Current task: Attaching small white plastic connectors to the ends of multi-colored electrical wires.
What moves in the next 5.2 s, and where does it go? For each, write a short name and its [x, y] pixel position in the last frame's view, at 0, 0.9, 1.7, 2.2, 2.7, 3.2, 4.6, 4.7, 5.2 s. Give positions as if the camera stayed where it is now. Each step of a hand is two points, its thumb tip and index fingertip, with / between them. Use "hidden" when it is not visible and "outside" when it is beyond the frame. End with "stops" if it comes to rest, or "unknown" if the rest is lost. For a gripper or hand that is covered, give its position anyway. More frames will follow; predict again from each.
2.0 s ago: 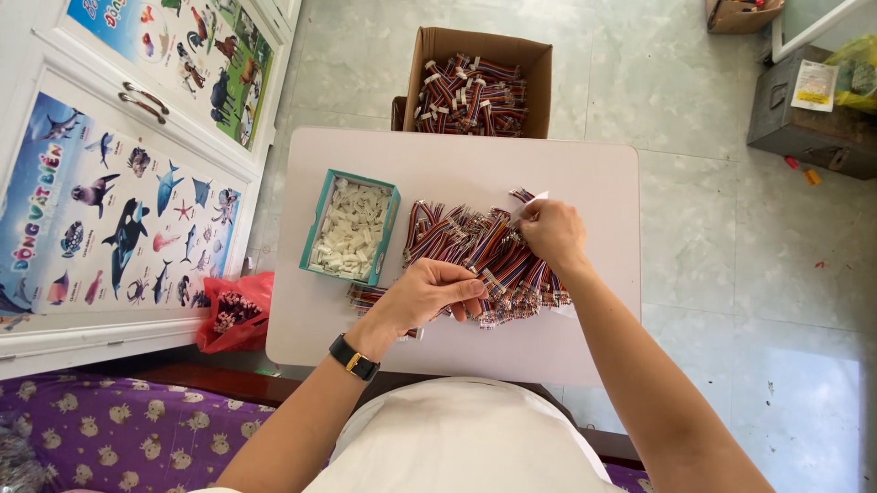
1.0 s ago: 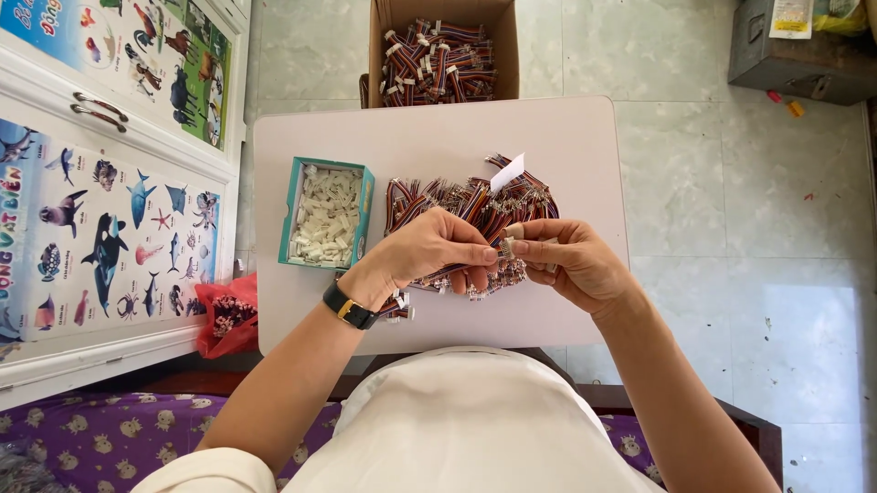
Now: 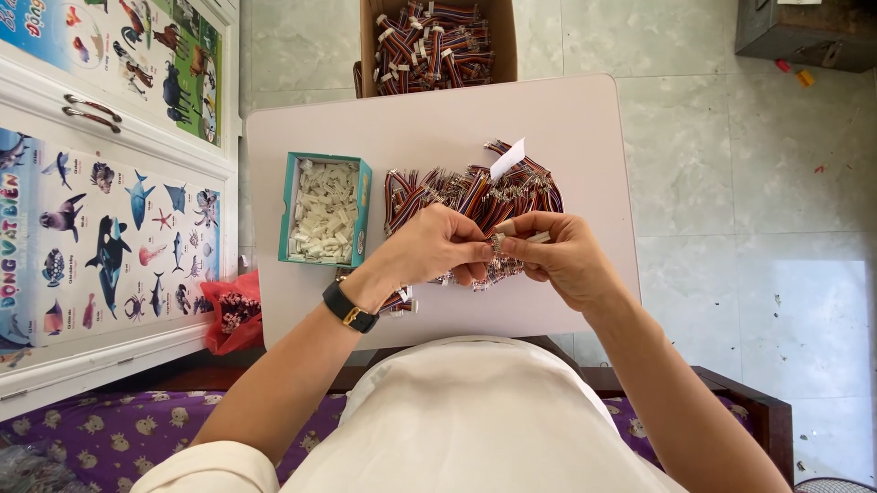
multi-colored ribbon wire: [459, 264] [470, 247] hidden hidden hidden hidden hidden hidden hidden
multi-colored ribbon wire: hidden hidden [491, 251] [475, 249] [481, 285] [456, 288] [447, 284] [449, 282] [473, 260]
left hand: [493, 253]/[490, 264] [476, 246]/[482, 268] [496, 252]/[478, 242] [475, 226]/[490, 224] [503, 257]/[515, 264] [485, 265]/[493, 268] [488, 277]/[490, 277] [489, 274]/[489, 275] [479, 258]/[479, 279]
right hand: [504, 244]/[505, 232] [490, 241]/[488, 230] [508, 243]/[502, 268] [483, 283]/[476, 285] [514, 230]/[501, 229] [506, 253]/[495, 226] [510, 264]/[504, 249] [506, 262]/[503, 251] [499, 259]/[501, 246]

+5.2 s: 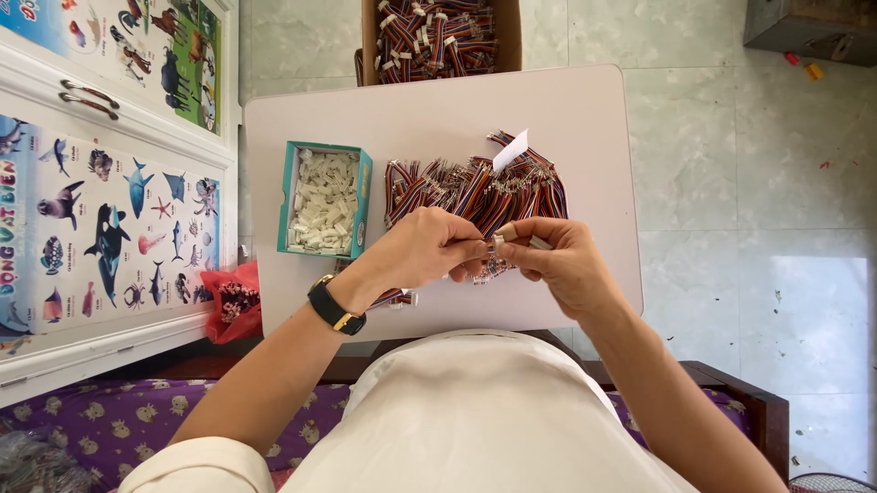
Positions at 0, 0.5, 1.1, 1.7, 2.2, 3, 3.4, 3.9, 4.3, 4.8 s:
multi-colored ribbon wire: [473, 253] [461, 244] [452, 247] [369, 275] hidden hidden hidden hidden hidden hidden
multi-colored ribbon wire: hidden hidden hidden hidden hidden [515, 240] [502, 238] [500, 274] [470, 270] [465, 277]
small white plastic connector: [496, 244] [475, 244] [467, 249] [395, 270] hidden hidden hidden hidden hidden hidden
left hand: [479, 251]/[478, 273] [464, 254]/[470, 271] [459, 255]/[452, 269] [391, 295]/[386, 293] [476, 258]/[474, 258] [529, 259]/[532, 258] [509, 211]/[518, 210] [520, 251]/[529, 255] [499, 250]/[508, 252] [497, 266]/[507, 267]
right hand: [500, 252]/[502, 239] [479, 252]/[479, 240] [467, 257]/[469, 245] [517, 232]/[526, 248] [538, 236]/[541, 241] [526, 276]/[522, 281] [523, 262]/[511, 260] [523, 219]/[513, 224] [520, 242]/[509, 202] [508, 252]/[495, 241]

